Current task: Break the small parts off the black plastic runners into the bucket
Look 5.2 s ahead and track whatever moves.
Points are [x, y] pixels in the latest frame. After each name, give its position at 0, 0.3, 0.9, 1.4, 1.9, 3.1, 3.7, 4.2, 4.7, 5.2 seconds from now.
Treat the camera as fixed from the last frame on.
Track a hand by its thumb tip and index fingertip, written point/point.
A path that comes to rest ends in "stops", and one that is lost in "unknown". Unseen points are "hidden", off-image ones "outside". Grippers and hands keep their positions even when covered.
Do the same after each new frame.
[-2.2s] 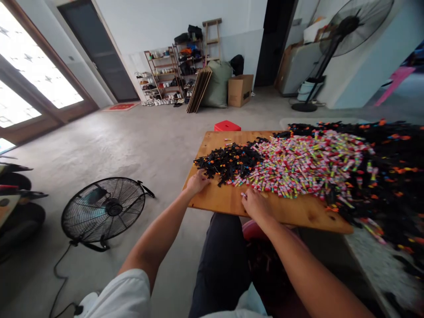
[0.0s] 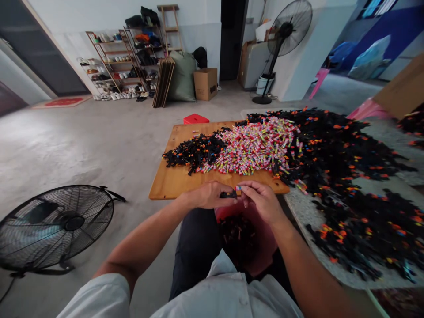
small pink patterned tube: [239, 190] [238, 192] [239, 231] hidden hidden hidden hidden hidden hidden hidden
black plastic toy gun piece: hidden hidden hidden [191, 170] [185, 178] [185, 181] [203, 184] [212, 186] [216, 192] [219, 202]
small pink patterned tube: hidden hidden hidden hidden hidden [214, 186] [214, 181] [224, 184] [227, 190] [228, 196]
left hand: [237, 203]/[236, 202] [235, 203]/[234, 202] [227, 209]/[230, 197] [193, 176]/[191, 175] [188, 186]/[188, 181] [186, 175]/[185, 183] [209, 183]/[208, 188] [220, 189]/[221, 189] [223, 195]/[225, 198] [227, 201]/[227, 202]
right hand: [242, 187]/[237, 187] [241, 189]/[237, 191] [240, 207]/[242, 212] [211, 170]/[206, 166] [210, 171]/[205, 168] [214, 184]/[216, 185] [218, 177]/[217, 181] [229, 182]/[227, 183] [229, 187]/[227, 189] [230, 193]/[227, 194]

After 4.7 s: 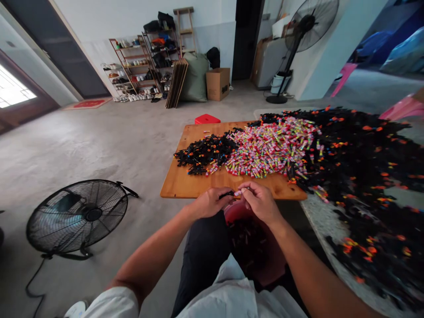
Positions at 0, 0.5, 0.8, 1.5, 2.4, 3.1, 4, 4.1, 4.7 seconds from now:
black plastic toy gun piece: [227, 194] [229, 204] [234, 218] hidden hidden hidden hidden hidden hidden
small pink patterned tube: [238, 193] [238, 199] [242, 214] hidden hidden hidden hidden hidden hidden
black plastic toy gun piece: hidden hidden hidden [200, 175] [217, 182] [219, 185] [236, 203] [246, 218] hidden
small pink patterned tube: hidden hidden hidden [211, 173] [235, 189] [237, 194] [254, 214] [258, 220] hidden
left hand: [234, 198]/[236, 201] [237, 204]/[238, 205] [244, 222]/[239, 222] [202, 180]/[202, 174] [222, 176]/[227, 185] [224, 175]/[226, 186] [236, 200]/[229, 203] [219, 191]/[215, 197] [197, 175]/[193, 174]
right hand: [240, 190]/[238, 191] [241, 196]/[238, 197] [243, 208]/[243, 214] [216, 174]/[213, 172] [235, 191]/[235, 188] [238, 194]/[235, 194] [255, 214]/[253, 216] [258, 219]/[257, 222] [204, 175]/[205, 174]

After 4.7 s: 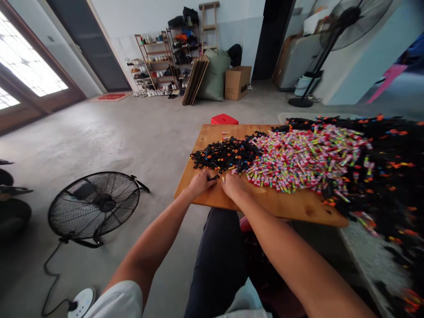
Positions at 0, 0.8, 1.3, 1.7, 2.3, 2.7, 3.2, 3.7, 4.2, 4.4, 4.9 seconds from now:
black plastic toy gun piece: [213, 178] [245, 201] [252, 206] [255, 210] [260, 224] hidden hidden hidden hidden hidden hidden
small pink patterned tube: [223, 179] [261, 200] [267, 205] [267, 212] [268, 218] hidden hidden hidden hidden hidden hidden
black plastic toy gun piece: hidden hidden hidden hidden hidden hidden [221, 174] [215, 185] [245, 196] [245, 196] [248, 200]
small pink patterned tube: hidden hidden hidden hidden hidden hidden hidden [244, 200] [267, 203] [269, 206] [265, 213]
left hand: [214, 180]/[210, 178] [257, 205]/[257, 207] [264, 211]/[262, 218] [269, 216]/[266, 221] [273, 234]/[267, 233] [220, 175]/[221, 171] [225, 181]/[219, 168] [219, 185]/[216, 185] [252, 202]/[248, 198] [254, 202]/[250, 200] [260, 204]/[252, 200]
right hand: [223, 181]/[223, 180] [262, 199]/[260, 199] [266, 204]/[265, 204] [268, 205]/[268, 209] [269, 217]/[267, 219] [264, 220]/[263, 225] [232, 182]/[232, 181] [242, 202]/[242, 198] [271, 206]/[271, 207] [273, 208]/[269, 206] [271, 215]/[268, 213]

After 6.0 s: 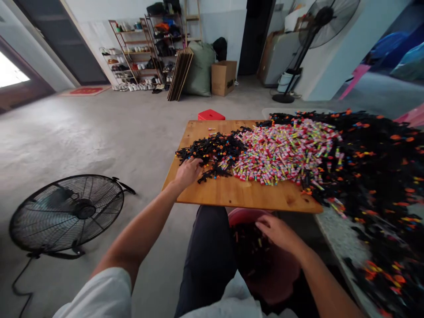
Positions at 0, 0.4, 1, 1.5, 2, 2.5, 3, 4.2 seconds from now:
black plastic toy gun piece: hidden [202, 173] [209, 181] [211, 186] [218, 185] [222, 186] [223, 187] [229, 191]
small pink patterned tube: hidden hidden hidden [240, 174] [238, 192] [237, 197] [236, 199] [239, 208]
left hand: [201, 169]/[204, 164] [202, 172]/[207, 169] [212, 176]/[211, 177] [212, 178]/[210, 181] [215, 173]/[217, 175] [218, 172]/[221, 176] [217, 172]/[222, 175] [223, 176]/[227, 181]
right hand: [257, 223]/[258, 227] [228, 174]/[227, 170] [238, 173]/[241, 172] [240, 178]/[239, 174] [237, 192]/[239, 194] [240, 197]/[239, 197] [237, 200]/[237, 201] [239, 213]/[239, 212]

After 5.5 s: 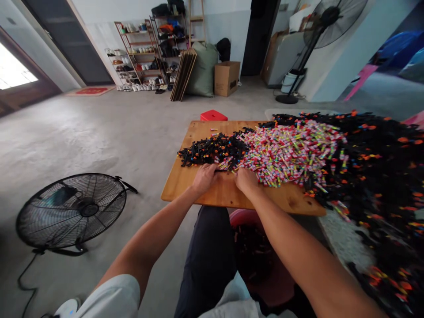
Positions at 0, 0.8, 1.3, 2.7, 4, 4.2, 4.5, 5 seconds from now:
black plastic toy gun piece: [219, 170] [235, 184] [234, 185] hidden hidden hidden hidden hidden
small pink patterned tube: [237, 171] [258, 194] [259, 200] hidden hidden hidden hidden hidden
black plastic toy gun piece: hidden hidden hidden [204, 171] [225, 187] [229, 188] stops
left hand: [218, 174]/[221, 170] [241, 182]/[238, 180] [242, 185]/[237, 183] [209, 176]/[210, 171] [229, 177]/[223, 179] [232, 177]/[226, 178] [231, 174]/[227, 178] [229, 173]/[227, 180]
right hand: [237, 176]/[237, 176] [254, 194]/[254, 192] [255, 200]/[256, 197] [258, 191]/[256, 192] [242, 203]/[247, 201] [245, 204]/[247, 200] [247, 204]/[247, 199] [244, 206]/[244, 202]

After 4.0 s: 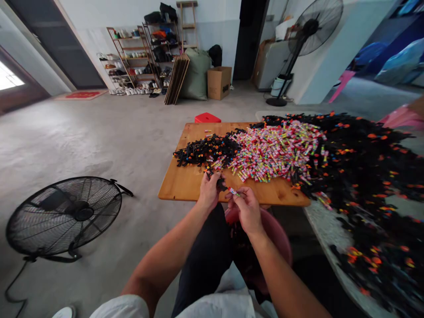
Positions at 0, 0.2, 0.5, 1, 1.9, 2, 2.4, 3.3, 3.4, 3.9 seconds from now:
black plastic toy gun piece: [219, 181] [223, 182] [223, 182] [224, 183] [227, 187] hidden hidden hidden hidden hidden
small pink patterned tube: [233, 192] [236, 193] [237, 191] [235, 194] [234, 202] [241, 201] hidden hidden hidden hidden
black plastic toy gun piece: hidden hidden hidden hidden hidden hidden [207, 168] [221, 190] [224, 193] [229, 197]
small pink patterned tube: hidden hidden hidden hidden hidden hidden hidden [237, 184] [239, 185] [248, 191]
left hand: [221, 172]/[217, 175] [224, 171]/[220, 173] [224, 169]/[220, 173] [222, 168]/[220, 175] [226, 175]/[224, 180] unknown
right hand: [234, 194]/[239, 193] [237, 196]/[239, 193] [239, 195]/[238, 191] [236, 197]/[236, 194] [235, 204]/[235, 204] [244, 205]/[244, 205] [253, 195]/[250, 197] [233, 184]/[235, 185] [236, 185]/[238, 186] [250, 189]/[250, 188]

